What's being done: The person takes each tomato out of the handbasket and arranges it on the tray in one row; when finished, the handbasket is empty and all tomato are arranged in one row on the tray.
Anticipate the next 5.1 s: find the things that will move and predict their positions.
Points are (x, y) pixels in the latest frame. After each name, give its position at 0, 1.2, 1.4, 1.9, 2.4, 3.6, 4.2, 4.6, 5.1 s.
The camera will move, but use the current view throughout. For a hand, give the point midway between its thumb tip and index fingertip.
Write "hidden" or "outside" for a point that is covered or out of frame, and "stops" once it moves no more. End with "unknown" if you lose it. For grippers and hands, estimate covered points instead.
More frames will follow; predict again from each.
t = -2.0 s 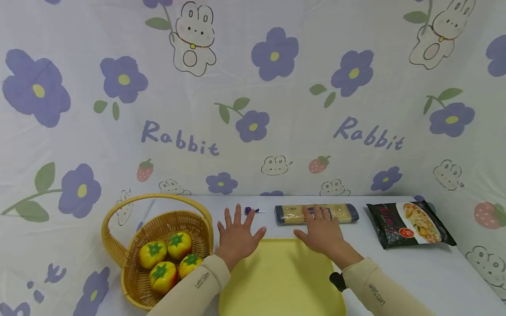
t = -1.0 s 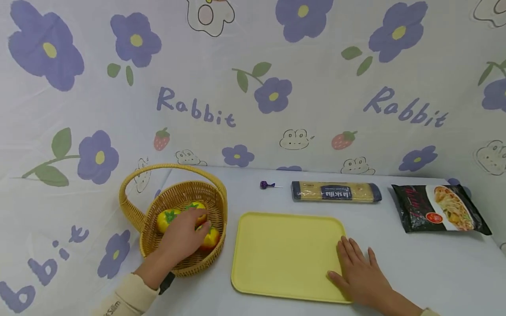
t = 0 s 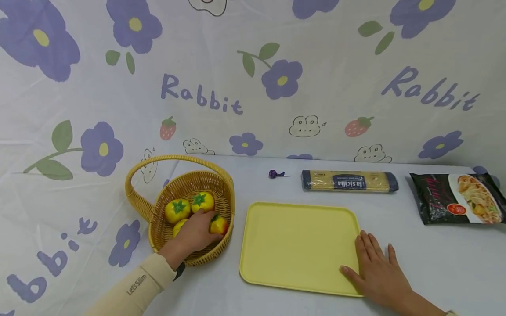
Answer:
yellow-red tomato: (217, 226) (233, 217) (258, 212) (326, 218) (333, 222) stops
left hand: (228, 218) (243, 210) (268, 207) (328, 211) (336, 216) (288, 232) (220, 195) (222, 197) (223, 201)

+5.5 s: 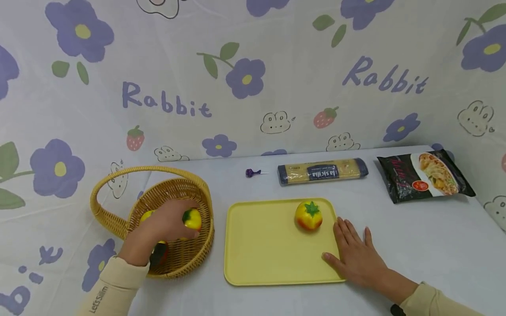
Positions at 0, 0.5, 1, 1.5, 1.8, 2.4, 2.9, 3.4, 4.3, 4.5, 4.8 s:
yellow-red tomato: (191, 220) (246, 217) (274, 213) (283, 214) (284, 214) (289, 213) stops
yellow-red tomato: (148, 219) (148, 219) (148, 219) (148, 219) (148, 219) (148, 219) (148, 219) (157, 222) (162, 221) stops
left hand: (209, 215) (258, 213) (282, 207) (289, 207) (289, 207) (272, 206) (193, 203) (175, 209) (178, 214) (178, 214) (182, 214)

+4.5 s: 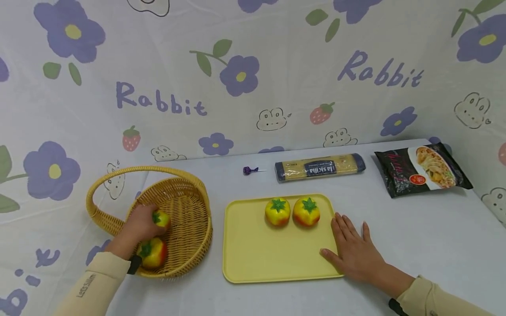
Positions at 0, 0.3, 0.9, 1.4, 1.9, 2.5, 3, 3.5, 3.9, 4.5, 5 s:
yellow-red tomato: (159, 220) (161, 219) (227, 220) (246, 214) (257, 215) (263, 214) (266, 213) (262, 211) stops
yellow-red tomato: (152, 253) (152, 253) (152, 253) (152, 253) (152, 253) (152, 253) (152, 253) (152, 253) (152, 253) (156, 248) (162, 235)
left hand: (175, 214) (179, 213) (237, 215) (254, 208) (265, 210) (270, 209) (273, 207) (246, 210) (181, 223) (177, 240) (182, 231)

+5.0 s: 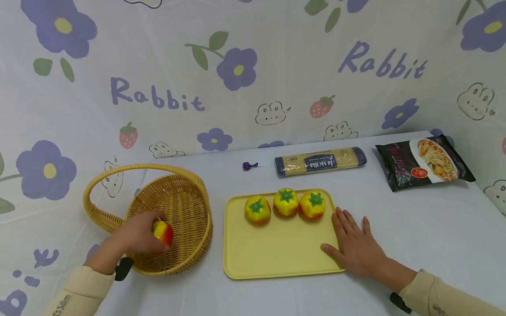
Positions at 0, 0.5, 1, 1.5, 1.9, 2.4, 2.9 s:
yellow-red tomato: (161, 233) (211, 231) (228, 221) (233, 214) (239, 212) (243, 210) (244, 209)
left hand: (182, 228) (228, 226) (243, 215) (246, 207) (250, 206) (254, 205) (254, 204)

